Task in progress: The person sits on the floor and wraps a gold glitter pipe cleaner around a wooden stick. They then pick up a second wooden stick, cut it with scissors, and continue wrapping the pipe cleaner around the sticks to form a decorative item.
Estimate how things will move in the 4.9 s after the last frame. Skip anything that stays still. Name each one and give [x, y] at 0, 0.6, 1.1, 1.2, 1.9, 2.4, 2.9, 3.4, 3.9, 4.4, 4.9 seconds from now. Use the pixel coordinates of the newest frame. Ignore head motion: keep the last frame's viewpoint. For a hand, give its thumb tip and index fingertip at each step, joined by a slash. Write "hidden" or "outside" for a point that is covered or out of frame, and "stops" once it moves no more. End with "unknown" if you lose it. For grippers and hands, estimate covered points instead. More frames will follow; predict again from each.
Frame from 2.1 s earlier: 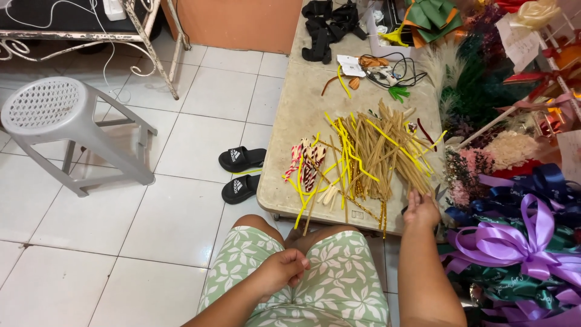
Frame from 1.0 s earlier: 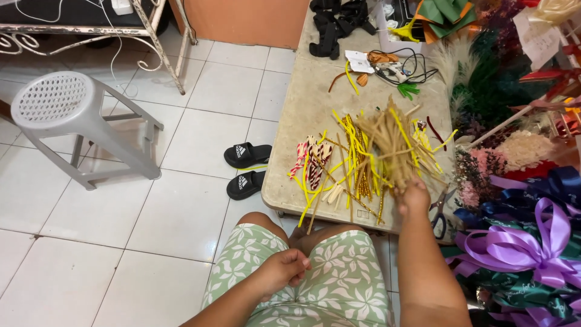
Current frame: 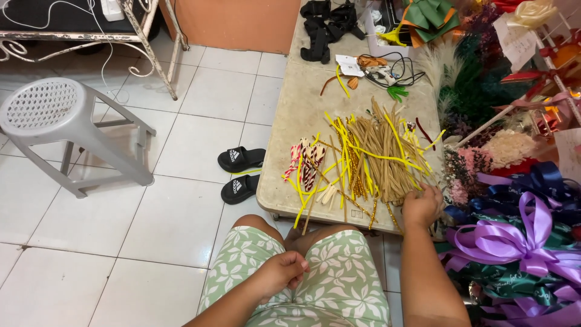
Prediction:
bunch of tan pipe cleaners: [386, 156] [386, 156] [369, 150] [369, 149] [371, 162] stops
single tan pipe cleaner: hidden hidden hidden hidden [431, 182] [334, 236] [318, 248] [314, 266] [331, 256] [303, 222] [302, 223]
left hand: [306, 263]/[306, 271] [307, 265]/[307, 274] [307, 265]/[307, 273] [307, 265]/[307, 273] [308, 266]/[308, 275] [313, 263]/[317, 248] [304, 254]/[312, 265] [323, 270]/[331, 272] [330, 274]/[332, 280] [312, 238]/[314, 244] [314, 243]/[314, 250]
right hand: [415, 193]/[419, 184] [407, 186]/[416, 182] [366, 188]/[361, 173] [365, 189]/[359, 178] [430, 195]/[425, 183] [352, 247]/[344, 234] [335, 256]/[328, 258] [318, 257]/[311, 251] [342, 226]/[332, 219] [320, 266]/[321, 254] [314, 272]/[319, 259]

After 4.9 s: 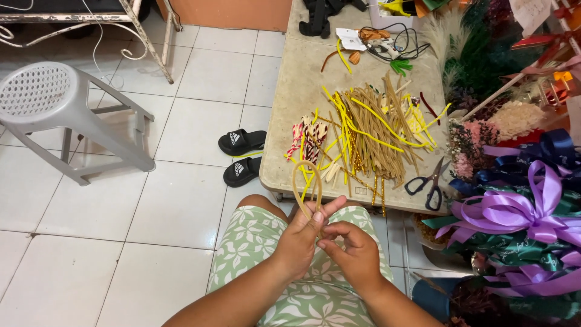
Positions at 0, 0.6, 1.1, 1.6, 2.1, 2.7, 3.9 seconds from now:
single tan pipe cleaner: [308, 194] [299, 195] [348, 235] [352, 238] [354, 238] [349, 235] [334, 226]
left hand: [321, 212]/[321, 220] [307, 211]/[311, 226] [336, 239]/[331, 259] [340, 245]/[332, 263] [339, 245]/[330, 263] [341, 246]/[344, 259] [324, 233]/[330, 247]
right hand: [321, 242]/[326, 230] [338, 230]/[342, 220] [351, 213]/[346, 220] [366, 222]/[367, 227] [383, 221]/[373, 225] [372, 221]/[361, 224] [422, 204]/[426, 196]

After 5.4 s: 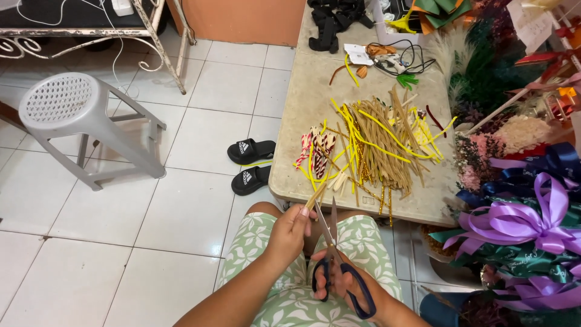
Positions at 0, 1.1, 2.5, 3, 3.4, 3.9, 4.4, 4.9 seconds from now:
single tan pipe cleaner: [314, 199] [302, 210] [355, 173] [337, 170] [342, 171] [318, 202] [338, 201] [333, 214]
short cut piece of tan pipe cleaner: hidden [307, 212] [356, 190] hidden hidden hidden [353, 186] [353, 186]
dark-handled scissors: [333, 256] [375, 221] [424, 188] stops
gold glitter pipe cleaner with cream woven centre: [340, 180] [340, 180] [340, 180] [340, 180] [338, 178] [329, 199] [314, 202] [311, 203]
left hand: [305, 209]/[315, 218] [297, 221]/[307, 228] [297, 222]/[292, 209] [306, 235]/[306, 226] [306, 234]/[307, 228] [329, 213]/[326, 198] [314, 205]/[325, 211] [320, 207]/[328, 217]
right hand: [347, 270]/[313, 258] [367, 230]/[369, 219] [362, 172]/[360, 174] [345, 178]/[344, 178] [354, 179]/[352, 177] [340, 209]/[333, 205] [349, 212]/[342, 199] [346, 222]/[341, 218]

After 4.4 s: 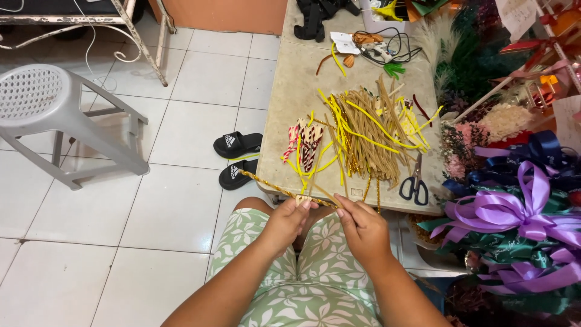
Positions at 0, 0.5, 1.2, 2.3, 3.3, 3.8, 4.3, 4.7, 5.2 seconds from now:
single tan pipe cleaner: [329, 197] [324, 210] [324, 210] [336, 202] [333, 240] [353, 213] [335, 204] [331, 225] [327, 233]
gold glitter pipe cleaner with cream woven centre: [304, 201] [301, 202] [310, 215] [319, 220] [313, 217] [324, 230] [323, 227] [324, 224] [323, 229]
left hand: [305, 202]/[315, 207] [310, 204]/[318, 213] [321, 221]/[327, 225] [332, 225]/[339, 229] [324, 220]/[326, 229] [335, 233]/[336, 232] [333, 230]/[333, 231] [327, 228]/[322, 228] [335, 240]/[328, 255]
right hand: [340, 209]/[333, 195] [337, 219]/[332, 215] [334, 209]/[337, 188] [337, 221]/[335, 210] [333, 228]/[328, 222] [345, 221]/[345, 224] [339, 226]/[335, 214] [335, 226]/[335, 223] [331, 229]/[326, 224]

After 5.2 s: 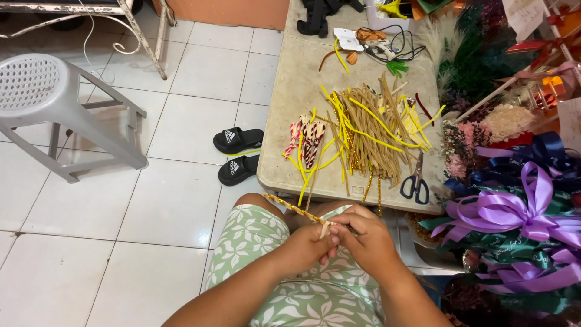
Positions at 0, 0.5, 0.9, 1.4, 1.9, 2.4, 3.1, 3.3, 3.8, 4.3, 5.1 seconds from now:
single tan pipe cleaner: [330, 231] [334, 242] [336, 221] hidden hidden hidden hidden hidden hidden hidden hidden
gold glitter pipe cleaner with cream woven centre: [327, 226] [332, 223] [330, 219] [331, 223] [323, 217] [317, 210] [315, 211] [314, 210] [325, 217] [336, 225] [333, 223]
left hand: [338, 238]/[331, 252] [334, 231]/[337, 243] [331, 227]/[336, 239] [334, 228]/[339, 241] [333, 225]/[336, 236] [327, 216]/[341, 211] [325, 214]/[338, 217] [324, 213]/[339, 214] [329, 219]/[338, 234] [341, 233]/[334, 256] [339, 230]/[348, 246]
right hand: [335, 227]/[330, 221] [339, 224]/[338, 224] [352, 216]/[346, 204] [343, 226]/[343, 224] [339, 220]/[338, 209] [328, 230]/[326, 244] [324, 228]/[319, 242] [324, 227]/[321, 245] [350, 220]/[348, 207] [344, 222]/[345, 226] [347, 225]/[340, 219]

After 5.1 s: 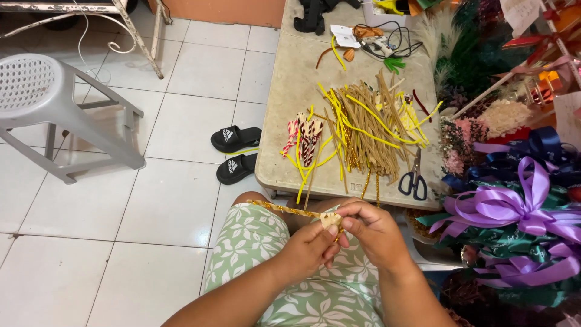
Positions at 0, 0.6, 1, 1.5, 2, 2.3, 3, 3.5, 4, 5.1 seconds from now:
gold glitter pipe cleaner with cream woven centre: [330, 221] [313, 206] [313, 204] [318, 209] [342, 200] [333, 209] [329, 210] [318, 207] [318, 203] [337, 213]
left hand: [337, 228]/[346, 244] [321, 208]/[331, 219] [322, 207]/[335, 211] [327, 214]/[335, 204] [321, 210]/[325, 196] [319, 211]/[322, 203] [320, 211]/[325, 208] [326, 213]/[338, 220] [321, 213]/[328, 222] [328, 222]/[331, 239]
right hand: [344, 222]/[338, 217] [335, 216]/[327, 202] [326, 225]/[320, 224] [324, 225]/[319, 244] [345, 213]/[337, 221] [335, 220]/[328, 230] [327, 227]/[319, 238] [328, 230]/[320, 212] [323, 233]/[324, 227] [353, 202]/[346, 192]

